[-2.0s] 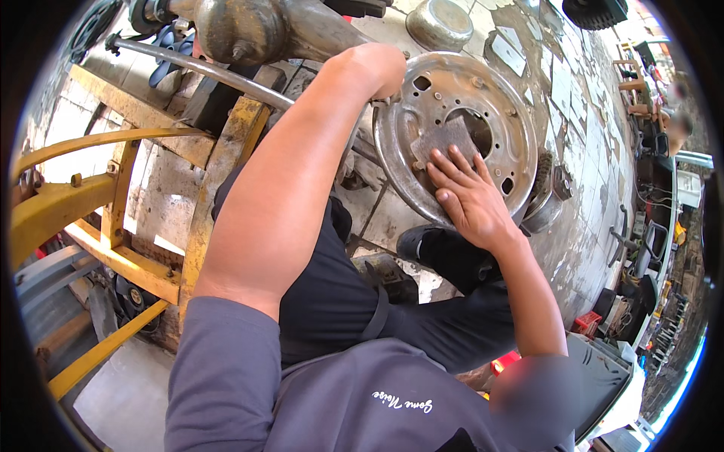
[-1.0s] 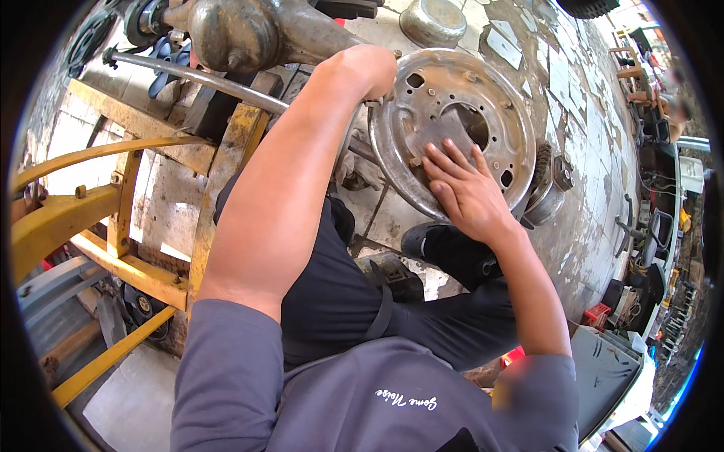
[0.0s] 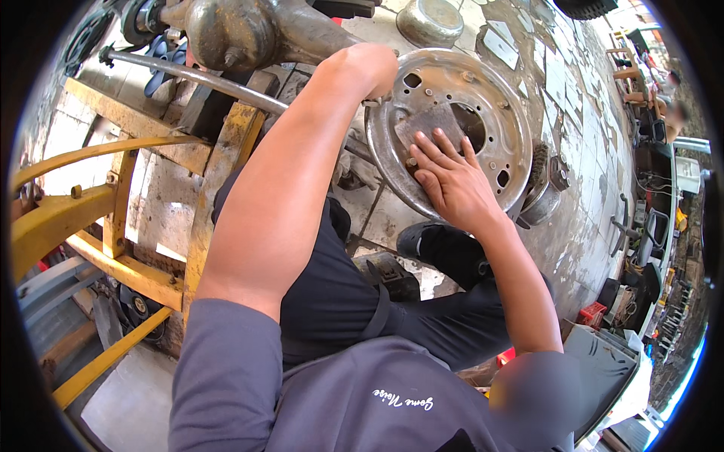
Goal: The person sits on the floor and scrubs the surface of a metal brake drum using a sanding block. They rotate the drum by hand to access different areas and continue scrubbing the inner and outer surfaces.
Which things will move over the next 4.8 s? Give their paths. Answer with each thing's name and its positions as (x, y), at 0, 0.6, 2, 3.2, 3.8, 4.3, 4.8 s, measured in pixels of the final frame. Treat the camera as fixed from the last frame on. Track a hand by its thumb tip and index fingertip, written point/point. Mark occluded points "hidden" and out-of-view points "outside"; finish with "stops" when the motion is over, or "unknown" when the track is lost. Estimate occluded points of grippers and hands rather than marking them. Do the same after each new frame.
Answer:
gray sandpaper piece: (430, 131) (443, 147) (438, 138) (439, 144) (430, 130) (434, 134) (439, 138)
right hand: (423, 174)/(416, 148) (437, 189)/(430, 166) (432, 186)/(426, 162) (429, 189)/(424, 161) (423, 176)/(417, 150) unknown

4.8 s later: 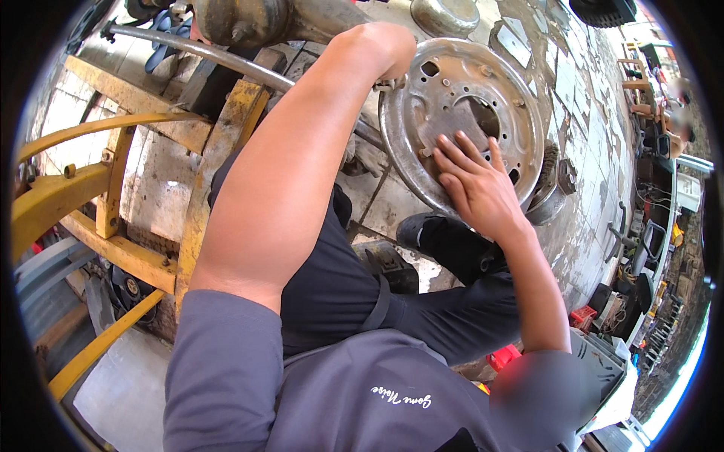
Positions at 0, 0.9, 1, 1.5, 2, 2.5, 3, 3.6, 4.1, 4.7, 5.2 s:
right hand: (445, 177)/(439, 150) (438, 183)/(435, 146) (428, 173)/(430, 135) (435, 180)/(432, 142) (441, 188)/(440, 155) (430, 176)/(430, 142) (430, 178)/(432, 143) (442, 185)/(441, 155) (434, 178)/(434, 147) (444, 183)/(440, 155) (436, 173)/(433, 143)

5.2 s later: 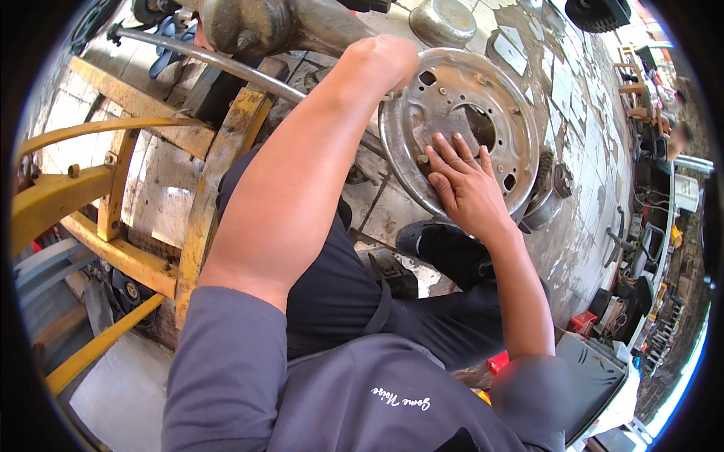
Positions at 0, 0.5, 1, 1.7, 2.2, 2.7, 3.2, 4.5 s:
gray sandpaper piece: (446, 133) (450, 141) (454, 144) (456, 150) (446, 132) (440, 128) hidden (449, 141)
right hand: (435, 178)/(433, 150) (441, 185)/(435, 159) (441, 186)/(436, 161) (443, 191)/(439, 164) (436, 175)/(432, 149) (433, 170)/(427, 144) unknown

